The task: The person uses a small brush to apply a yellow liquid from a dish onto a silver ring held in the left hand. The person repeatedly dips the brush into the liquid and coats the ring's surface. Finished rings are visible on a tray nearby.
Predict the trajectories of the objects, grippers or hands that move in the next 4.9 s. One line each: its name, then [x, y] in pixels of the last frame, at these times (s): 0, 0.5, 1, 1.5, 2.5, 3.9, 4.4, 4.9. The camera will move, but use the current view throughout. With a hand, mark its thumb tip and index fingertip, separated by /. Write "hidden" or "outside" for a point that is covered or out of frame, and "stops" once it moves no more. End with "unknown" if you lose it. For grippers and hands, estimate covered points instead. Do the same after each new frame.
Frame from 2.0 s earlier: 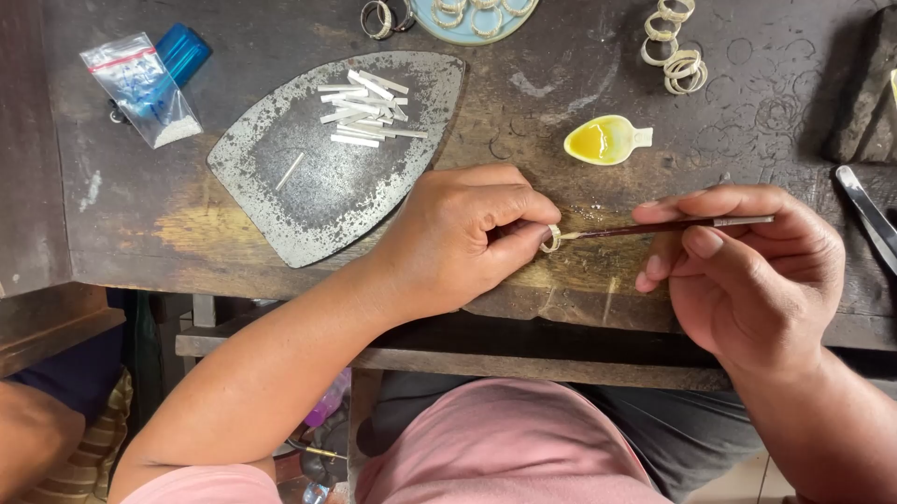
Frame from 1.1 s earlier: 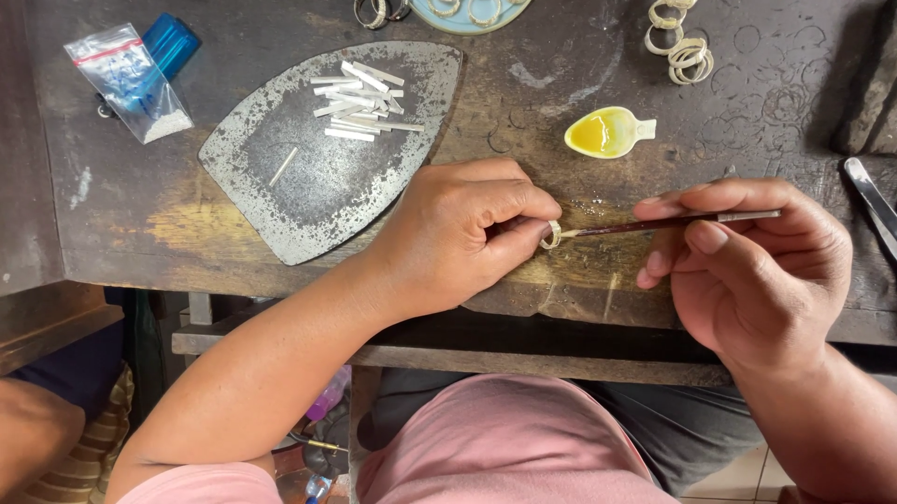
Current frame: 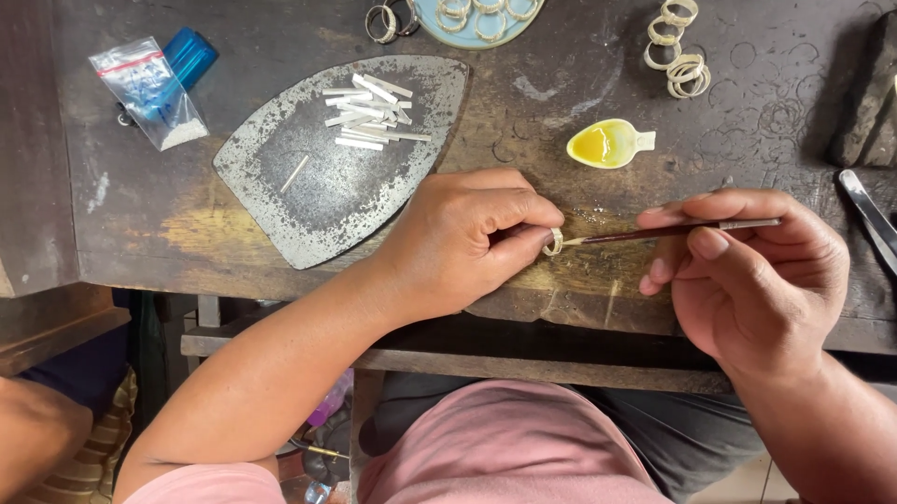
silver ring: [554, 242] [554, 242] [552, 242] [551, 243] [549, 244] [552, 238] [540, 207] [548, 214]
small brown-handled brush: [671, 230] [673, 231] [670, 233] [672, 232] [669, 232] [791, 172] [748, 150] [727, 140]
left hand: [549, 230]/[560, 229] [549, 230]/[559, 226] [548, 228]/[559, 227] [547, 228]/[557, 228] [545, 230]/[556, 230] [544, 225]/[561, 220] [530, 191]/[542, 186] [538, 197]/[551, 195]
right hand: [702, 237]/[692, 211] [708, 233]/[694, 219] [695, 237]/[685, 220] [701, 233]/[691, 219] [699, 234]/[688, 217] [824, 176]/[809, 161] [782, 150]/[768, 139] [745, 135]/[737, 132]

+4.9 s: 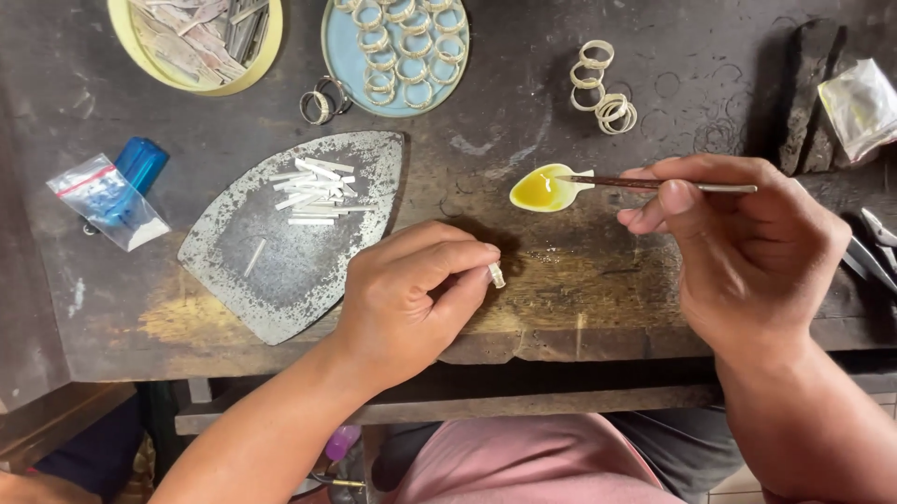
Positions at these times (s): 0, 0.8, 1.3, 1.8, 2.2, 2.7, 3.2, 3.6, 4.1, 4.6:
small brown-handled brush: [656, 183] [661, 203] [641, 230] [635, 235] [638, 233] [621, 253] [605, 252] stops
left hand: [486, 256]/[495, 257] [482, 255]/[489, 252] [483, 263]/[491, 263] [482, 265]/[490, 266] [482, 267]/[491, 267] [491, 270]/[498, 266] [488, 272]/[496, 272] stops
right hand: [670, 180]/[665, 174] [672, 201]/[668, 193] [647, 218]/[640, 219] [640, 216]/[630, 221] [642, 213]/[637, 223] [653, 235]/[635, 239] [635, 238]/[617, 238] [631, 240]/[614, 238] [633, 243]/[619, 241] [631, 253]/[608, 238]

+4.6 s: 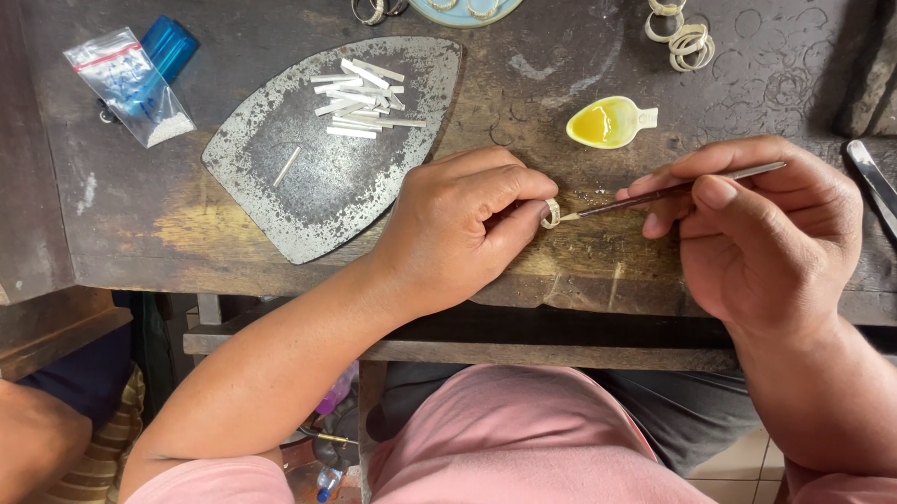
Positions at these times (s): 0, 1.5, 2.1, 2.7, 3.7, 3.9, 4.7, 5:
small brown-handled brush: [673, 190] [675, 190] [675, 192] [675, 193] [673, 191] [676, 188] [739, 160] [748, 168]
left hand: [542, 192]/[551, 199] [540, 194]/[553, 201] [540, 194]/[553, 200] [538, 195]/[551, 201] [540, 196]/[554, 202] [542, 197]/[555, 201] [544, 206]/[559, 201] [543, 216]/[560, 210]
right hand: [700, 187]/[676, 171] [707, 182]/[680, 177] [704, 186]/[682, 180] [704, 187]/[684, 180] [700, 183]/[678, 177] [704, 182]/[681, 176] [763, 151]/[750, 145] [786, 161]/[766, 155]

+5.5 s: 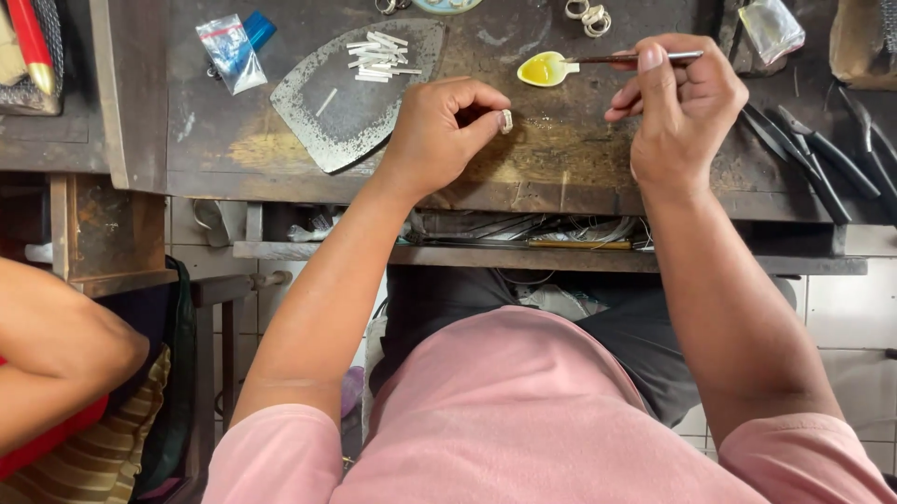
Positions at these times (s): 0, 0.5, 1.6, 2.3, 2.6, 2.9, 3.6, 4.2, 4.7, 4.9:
silver ring: [506, 120] [509, 115] [511, 92] [517, 112] [526, 110] [521, 97] [521, 88] stops
small brown-handled brush: [634, 57] [627, 63] [621, 71] [654, 135] [657, 99] [625, 37] [610, 38] [619, 36] [620, 94] [606, 86]
left hand: [504, 115]/[512, 113] [507, 108]/[514, 102] [502, 86]/[520, 76] [506, 105]/[516, 109] [516, 103]/[522, 102] [510, 89]/[517, 87] [513, 80]/[522, 78] [511, 81]/[517, 77] [507, 85]/[507, 86] [506, 86]/[505, 89]
right hand: [650, 46]/[637, 54] [646, 51]/[636, 61] [647, 54]/[633, 66] [678, 123]/[666, 139] [679, 86]/[670, 101] [644, 25]/[637, 39] [626, 27]/[616, 31] [634, 27]/[626, 38] [643, 84]/[634, 91] [623, 81]/[617, 90]

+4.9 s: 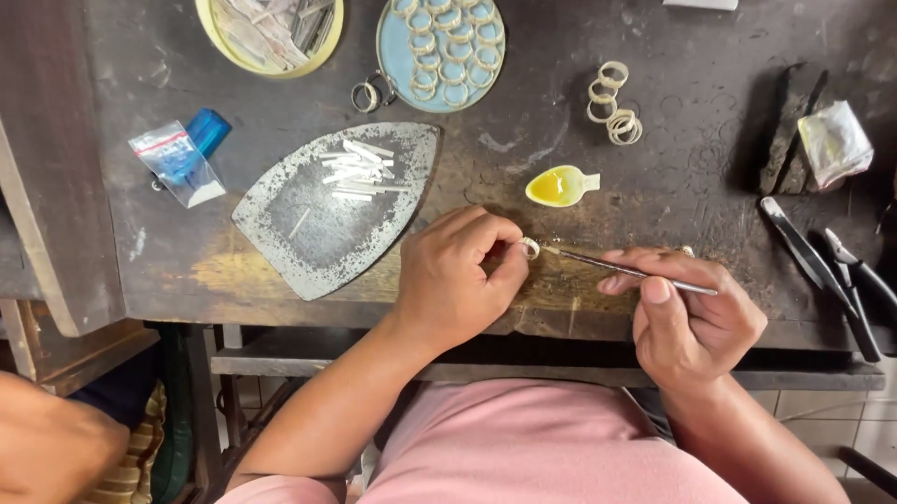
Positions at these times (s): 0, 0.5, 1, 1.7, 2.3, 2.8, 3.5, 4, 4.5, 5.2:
small brown-handled brush: [631, 270] [622, 274] [629, 257] [626, 260] [626, 260] [628, 262] [626, 265] [642, 258] [623, 251] [632, 251]
left hand: [511, 240]/[509, 253] [510, 241]/[508, 254] [528, 242]/[530, 240] [526, 241]/[528, 240] [527, 242]/[529, 241] [527, 242]/[528, 241] [527, 242]/[528, 241] [520, 237]/[524, 235] [518, 237]/[523, 235] [519, 240]/[522, 242]
right hand: [652, 280]/[643, 271] [641, 282]/[628, 272] [662, 256]/[643, 250] [651, 257]/[637, 253] [653, 257]/[636, 256] [654, 261]/[640, 256] [652, 263]/[635, 256] [664, 250]/[650, 250] [636, 246]/[627, 246] [664, 248]/[644, 248]

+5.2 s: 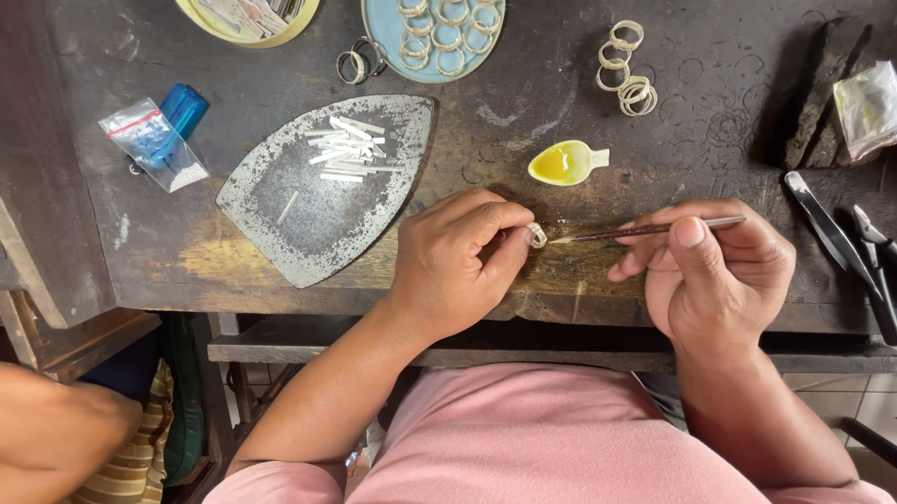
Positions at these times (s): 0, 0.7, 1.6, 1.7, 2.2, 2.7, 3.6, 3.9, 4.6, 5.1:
silver ring: [537, 235] [537, 235] [538, 237] [539, 237] [539, 238] [539, 238] [539, 237] [539, 237] [538, 237] [518, 216]
left hand: [523, 219]/[526, 222] [521, 221]/[524, 224] [530, 220]/[533, 219] [530, 221]/[533, 221] [531, 221]/[533, 221] [532, 221]/[535, 221] [532, 221]/[535, 220] [531, 221]/[534, 220] [526, 223]/[531, 224] [504, 206]/[512, 206]
right hand: [682, 226]/[658, 226] [674, 223]/[652, 223] [663, 238]/[648, 224] [661, 236]/[647, 225] [675, 234]/[659, 223] [671, 229]/[658, 223] [671, 235]/[655, 227] [672, 235]/[656, 227] [686, 220]/[673, 218] [662, 212]/[651, 216]

